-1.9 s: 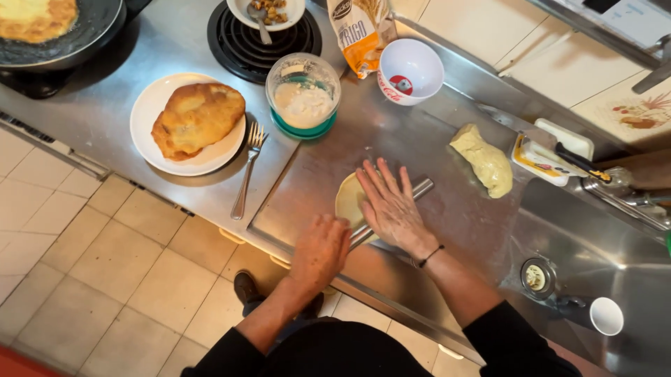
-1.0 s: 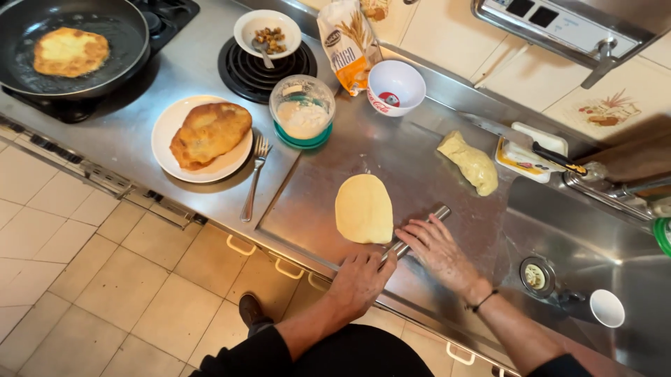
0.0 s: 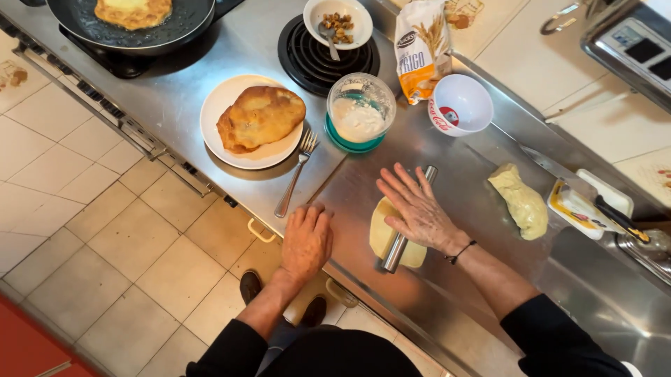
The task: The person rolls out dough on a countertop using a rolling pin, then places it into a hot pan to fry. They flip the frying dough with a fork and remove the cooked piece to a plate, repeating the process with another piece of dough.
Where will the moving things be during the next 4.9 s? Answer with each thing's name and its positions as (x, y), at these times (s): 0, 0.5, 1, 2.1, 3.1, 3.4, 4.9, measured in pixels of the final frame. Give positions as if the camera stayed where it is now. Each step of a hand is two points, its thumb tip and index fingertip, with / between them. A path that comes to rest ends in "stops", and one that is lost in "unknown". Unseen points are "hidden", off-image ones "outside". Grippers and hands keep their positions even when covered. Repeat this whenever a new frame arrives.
metal rolling pin: (411, 219) (412, 218) (402, 211) (369, 185) (413, 225) (411, 213) (417, 194)
left hand: (327, 224)/(330, 217) (325, 222)/(331, 219) (324, 224)/(331, 220) (353, 221)/(350, 206) (368, 219)/(355, 211) (356, 206)/(346, 201) (414, 179)/(409, 172)
right hand: (383, 218)/(376, 183) (392, 219)/(383, 188) (370, 202)/(366, 169) (338, 157)/(343, 170) (391, 208)/(410, 173) (385, 191)/(407, 156) (442, 193)/(461, 170)

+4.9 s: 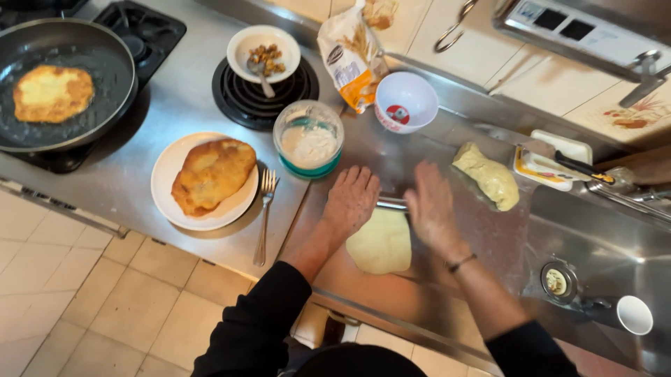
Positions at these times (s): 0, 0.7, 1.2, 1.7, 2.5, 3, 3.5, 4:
metal rolling pin: (386, 203) (391, 189) (388, 186) (392, 223) (390, 239) (387, 257) (377, 273) (373, 293)
left hand: (379, 189)/(372, 184) (389, 172)/(383, 154) (367, 194)/(362, 186) (363, 226)/(362, 216) (398, 209)/(395, 184) (395, 245)/(397, 215) (383, 286)/(388, 250) (367, 325)/(382, 290)
right hand: (408, 195)/(419, 169) (395, 177)/(402, 154) (410, 198)/(409, 177) (414, 238)/(414, 218) (406, 200)/(422, 183) (400, 239)/(419, 216) (390, 278)/(408, 248) (387, 323)/(400, 291)

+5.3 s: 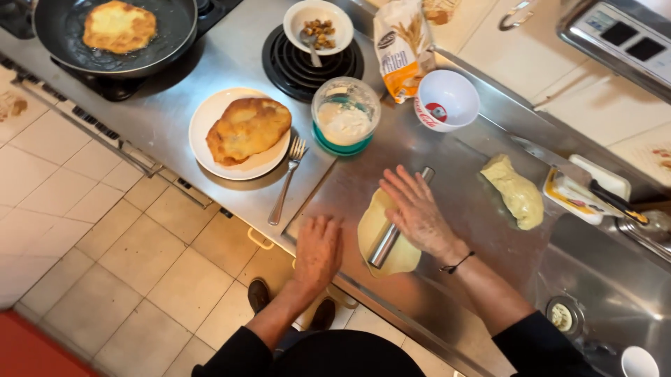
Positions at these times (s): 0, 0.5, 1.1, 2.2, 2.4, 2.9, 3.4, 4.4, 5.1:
metal rolling pin: (402, 218) (386, 207) (381, 207) (369, 199) (369, 193) (369, 183) (402, 228) (420, 267) (431, 277)
left hand: (341, 234)/(341, 222) (319, 221)/(325, 213) (318, 223)/(324, 218) (356, 243)/(336, 228) (340, 229)/(336, 225) (351, 222)/(341, 217) (377, 252)/(367, 243) (396, 288)/(396, 269) (399, 283)/(407, 274)
right hand: (385, 209)/(379, 183) (357, 205)/(348, 174) (357, 205)/(342, 184) (340, 192)/(334, 180) (326, 180)/(334, 178) (404, 156)/(397, 160) (391, 195)/(390, 177) (411, 255)/(410, 224) (425, 291)/(428, 268)

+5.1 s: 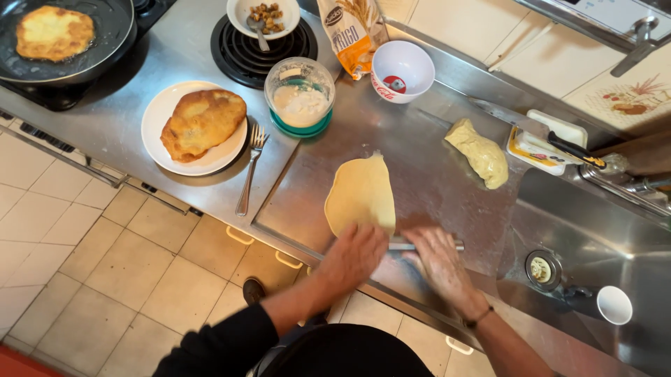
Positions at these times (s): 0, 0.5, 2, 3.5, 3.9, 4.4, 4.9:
metal rolling pin: (405, 244) (380, 186) (371, 234) (355, 270) (368, 279) (376, 219) (367, 199)
left hand: (373, 253)/(380, 243) (366, 190)/(362, 174) (371, 247)/(385, 215) (360, 235)/(371, 203) (330, 276)/(339, 244) (334, 231)/(330, 212) (363, 210)/(355, 179)
right hand: (402, 259)/(403, 236) (397, 186)/(398, 170) (381, 238)/(400, 214) (367, 235)/(392, 214) (361, 291)/(373, 268) (375, 228)/(378, 211) (372, 185)/(383, 158)

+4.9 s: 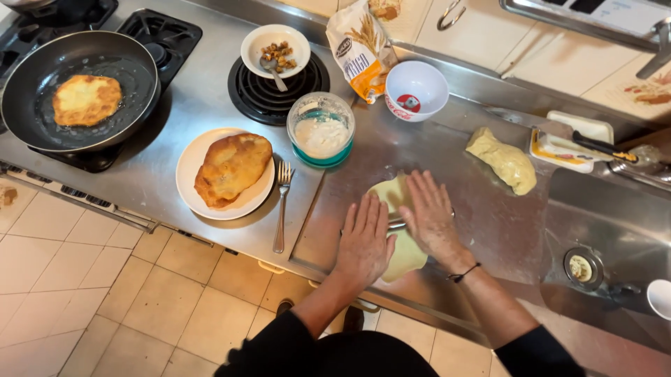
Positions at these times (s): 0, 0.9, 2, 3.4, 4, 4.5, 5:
metal rolling pin: (398, 222) (398, 193) (401, 177) (393, 194) (389, 204) (385, 182) (382, 173)
left hand: (397, 234)/(385, 205) (373, 169)/(370, 165) (389, 138)/(385, 137) (362, 211)/(370, 190) (389, 205)/(370, 177) (372, 167)/(365, 157) (366, 154)/(363, 153)
right hand: (401, 207)/(408, 179) (389, 169)/(389, 165) (392, 144)/(400, 137) (424, 191)/(419, 174) (393, 194)/(399, 170) (378, 157)/(380, 138) (371, 140)/(379, 132)

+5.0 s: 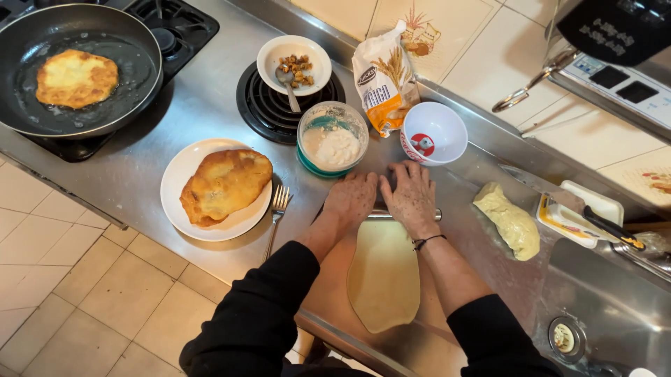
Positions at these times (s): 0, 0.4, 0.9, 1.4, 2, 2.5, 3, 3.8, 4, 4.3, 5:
metal rolling pin: (386, 215) (385, 205) (388, 204) (392, 199) (398, 270) (390, 283) (371, 303) (361, 324) (357, 334) (353, 342) (366, 349)
left hand: (372, 190)/(369, 189) (370, 182)/(371, 176) (386, 197)/(377, 193) (368, 198)/(369, 189) (384, 240)/(383, 230) (396, 263)/(400, 233) (370, 319)/(380, 285) (338, 366)/(368, 330) (331, 373)/(363, 341) outside/(356, 357) (332, 352)/(340, 328)
right hand: (381, 180)/(390, 171) (389, 161)/(397, 174) (399, 204)/(403, 185) (421, 210)/(423, 188) (439, 250)/(440, 236) (420, 254)/(440, 241) (399, 309)/(416, 284) (370, 360)/(400, 327) (365, 370)/(394, 337) outside/(387, 359) outside/(387, 346)

